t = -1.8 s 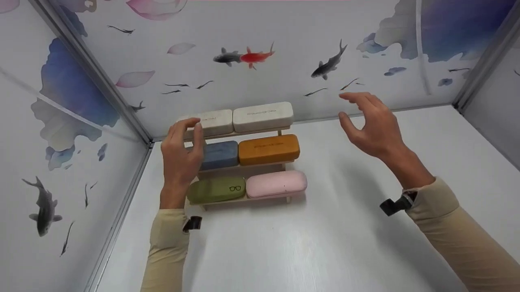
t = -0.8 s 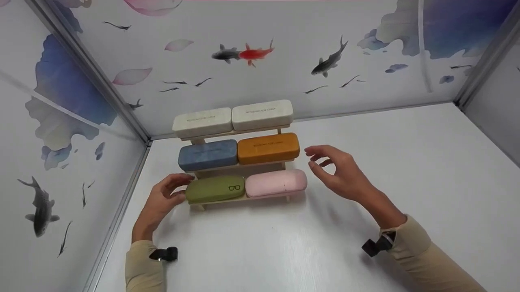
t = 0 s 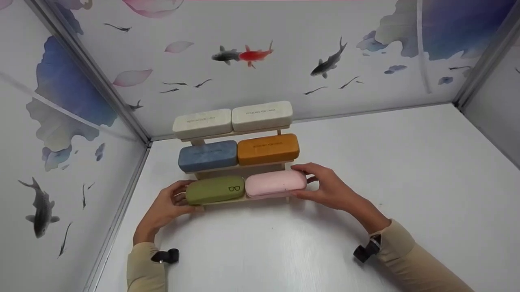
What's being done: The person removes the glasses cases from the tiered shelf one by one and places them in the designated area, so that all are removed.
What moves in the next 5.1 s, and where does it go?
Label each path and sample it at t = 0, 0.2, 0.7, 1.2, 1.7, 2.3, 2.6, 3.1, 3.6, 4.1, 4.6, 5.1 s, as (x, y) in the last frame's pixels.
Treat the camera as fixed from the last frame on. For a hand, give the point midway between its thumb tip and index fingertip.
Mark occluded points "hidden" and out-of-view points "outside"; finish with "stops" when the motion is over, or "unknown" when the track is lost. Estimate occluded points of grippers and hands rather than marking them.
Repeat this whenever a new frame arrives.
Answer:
pink glasses case: (275, 182) (276, 183) (276, 184) (277, 183) (293, 175) (327, 159) (321, 147) (316, 145) stops
right hand: (295, 182) (295, 183) (295, 184) (295, 184) (311, 175) (344, 158) (338, 147) (330, 144) (331, 143) (332, 136) (315, 153) (292, 175)

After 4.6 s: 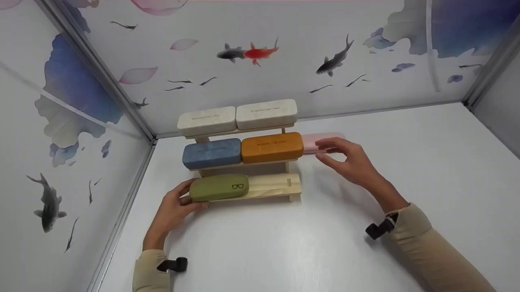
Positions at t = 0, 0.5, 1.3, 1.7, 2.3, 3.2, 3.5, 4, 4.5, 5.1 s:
green glasses case: (219, 187) (219, 187) (219, 187) (219, 187) (220, 187) (225, 189) (234, 191) (265, 183) (298, 173) (336, 157)
right hand: (320, 152) (296, 174) (263, 184) (251, 185) (242, 184) (244, 188) (255, 190) (285, 182) (319, 172) (357, 159)

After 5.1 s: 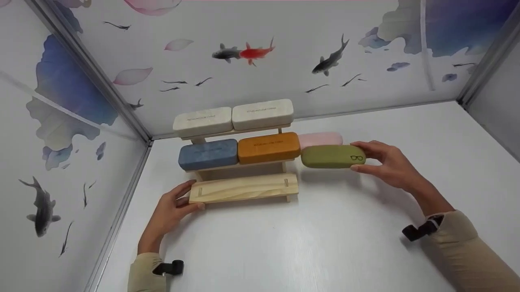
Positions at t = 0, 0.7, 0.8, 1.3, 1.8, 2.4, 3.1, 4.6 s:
green glasses case: (333, 157) (371, 138) (374, 137) (373, 140) (370, 138) stops
right hand: (354, 158) (392, 139) (394, 138) (391, 138) (388, 137) (366, 125) (311, 142) (290, 145)

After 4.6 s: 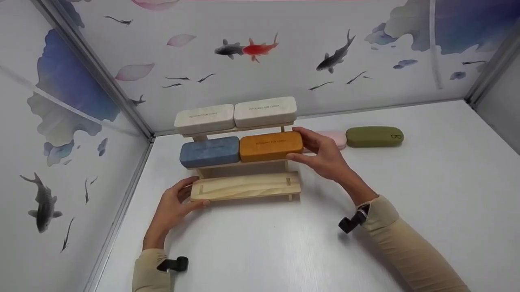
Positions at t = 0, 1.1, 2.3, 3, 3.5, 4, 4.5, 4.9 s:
orange glasses case: (271, 147) (299, 150) (336, 152) (327, 160) stops
right hand: (293, 144) (321, 149) (358, 151) (346, 157) (345, 160) (347, 156) (349, 145) (338, 146)

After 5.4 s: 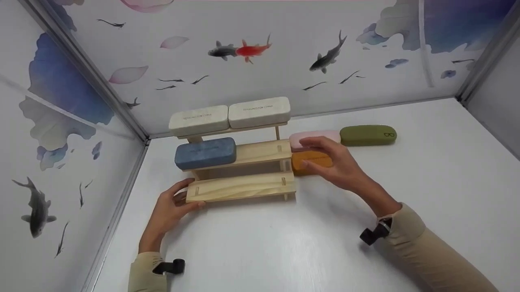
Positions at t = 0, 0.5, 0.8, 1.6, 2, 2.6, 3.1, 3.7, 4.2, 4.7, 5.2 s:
blue glasses case: (206, 153) (206, 153) (206, 153) (205, 153) (206, 154) (213, 158) (224, 171) (262, 166) (308, 159) (343, 153) (371, 149)
right hand: (304, 154) (265, 158) (247, 157) (230, 149) (229, 149) (236, 156) (251, 168) (288, 164) (332, 158) (368, 153) (395, 150)

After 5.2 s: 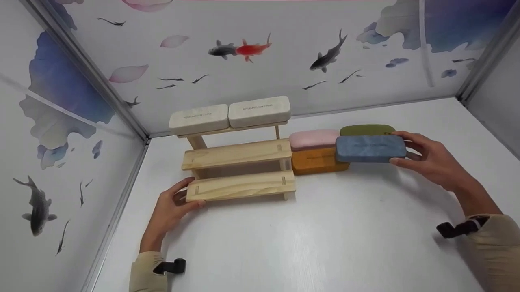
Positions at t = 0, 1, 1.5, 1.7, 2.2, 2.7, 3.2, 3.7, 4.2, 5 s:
blue glasses case: (370, 148) (384, 154) (384, 153) (384, 154) (381, 158) stops
right hand: (395, 149) (403, 155) (406, 152) (406, 152) (412, 139) (392, 136) (363, 137) (347, 137) (334, 135) (298, 123)

